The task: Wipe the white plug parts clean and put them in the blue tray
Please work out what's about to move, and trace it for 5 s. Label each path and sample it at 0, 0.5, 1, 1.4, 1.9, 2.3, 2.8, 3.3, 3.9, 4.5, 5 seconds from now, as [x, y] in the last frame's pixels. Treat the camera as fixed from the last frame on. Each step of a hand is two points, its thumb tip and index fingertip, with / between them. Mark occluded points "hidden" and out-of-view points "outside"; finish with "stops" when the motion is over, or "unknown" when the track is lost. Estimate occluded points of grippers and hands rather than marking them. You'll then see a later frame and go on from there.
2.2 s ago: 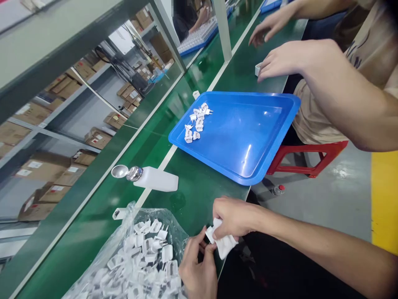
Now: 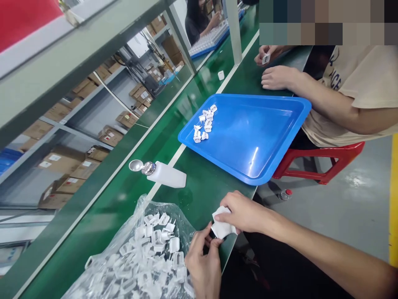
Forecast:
white wiping cloth: [223, 225] [223, 218] [224, 221] [225, 223] [225, 222] [227, 211] [226, 209] [232, 227] [227, 222] [185, 175] [189, 166]
white two-pin plug part: [213, 232] [215, 231] [215, 230] [215, 230] [215, 229] [216, 231] [209, 248] outside [209, 268] [211, 248] [211, 248]
left hand: [214, 236]/[213, 225] [215, 235]/[211, 225] [215, 235]/[212, 224] [215, 234]/[211, 224] [215, 234]/[211, 224] [216, 237]/[212, 227] [215, 258]/[209, 243] outside [208, 283]/[208, 269] [167, 189]/[143, 189] [153, 193]/[150, 173]
right hand: [218, 219]/[229, 224] [224, 229]/[232, 226] [223, 233]/[231, 228] [222, 234]/[231, 227] [223, 234]/[230, 226] [223, 216]/[235, 217] [229, 215]/[228, 213] [230, 231]/[235, 229] [217, 230]/[218, 217] [176, 177]/[181, 172] [181, 165]/[184, 161]

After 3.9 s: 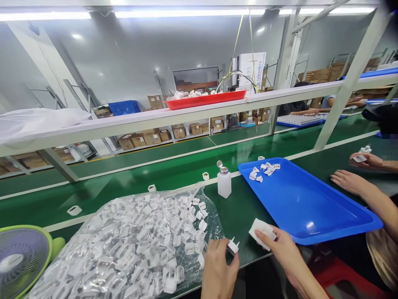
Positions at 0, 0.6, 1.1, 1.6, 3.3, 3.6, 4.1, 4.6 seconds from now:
white wiping cloth: [262, 233] [251, 185] [255, 183] [255, 183] hidden [258, 181] [269, 196] [266, 229]
white solvent bottle with metal cap: [225, 184] [224, 180] [227, 176] [224, 168] [223, 168] [226, 174] [224, 176] [228, 178]
left hand: [230, 252]/[233, 245] [231, 185]/[217, 174] [226, 180]/[233, 170] [227, 174]/[240, 166] [227, 173]/[237, 171] [229, 178]/[231, 173] [230, 173]/[225, 169] [234, 194]/[231, 182]
right hand: [256, 228]/[253, 227] [246, 182]/[247, 182] [253, 179]/[253, 178] [253, 175]/[250, 173] unknown

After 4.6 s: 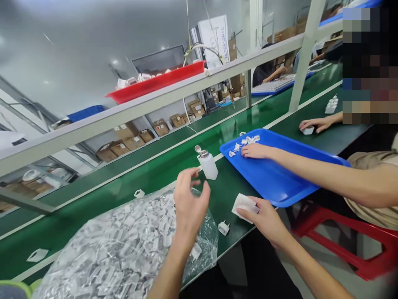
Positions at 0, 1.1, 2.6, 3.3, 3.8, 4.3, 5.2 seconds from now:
white wiping cloth: [244, 207] [234, 223] [231, 220] stops
left hand: [206, 183]/[200, 171] [221, 230]/[224, 220] stops
right hand: [236, 208]/[237, 208] [233, 224]/[239, 226] [233, 223]/[242, 222] [233, 226]/[240, 221] stops

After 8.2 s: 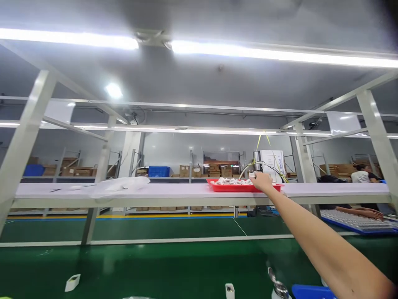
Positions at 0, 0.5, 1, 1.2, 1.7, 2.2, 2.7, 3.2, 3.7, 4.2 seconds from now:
right hand: [251, 175]/[255, 171] [273, 205]/[276, 206] outside outside outside unknown

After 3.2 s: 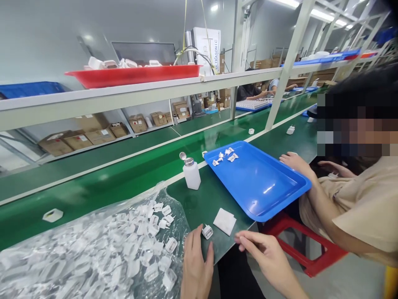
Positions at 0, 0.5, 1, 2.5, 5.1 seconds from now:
white wiping cloth: [225, 221] [223, 221] [235, 229] [231, 239] [266, 252]
white two-pin plug part: [207, 232] [208, 235] [215, 237] [224, 240] [253, 267]
left hand: [206, 240]/[203, 225] [200, 236]/[210, 225] [210, 242]/[215, 230] [220, 245]/[226, 235] [244, 270]/[259, 271]
right hand: [240, 237]/[236, 240] [230, 223]/[226, 212] [232, 229]/[231, 226] [236, 248]/[222, 241] [268, 264]/[259, 255]

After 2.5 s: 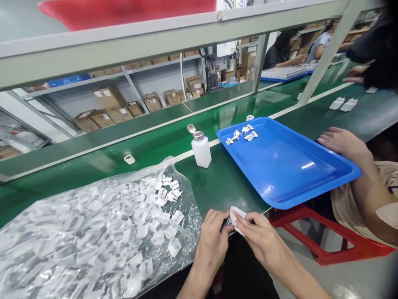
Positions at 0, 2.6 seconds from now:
white wiping cloth: [239, 219] [282, 244]
white two-pin plug part: [231, 219] [267, 261]
left hand: [226, 223]/[234, 215] [255, 263]/[275, 266]
right hand: [245, 230]/[229, 221] [286, 257]/[274, 244]

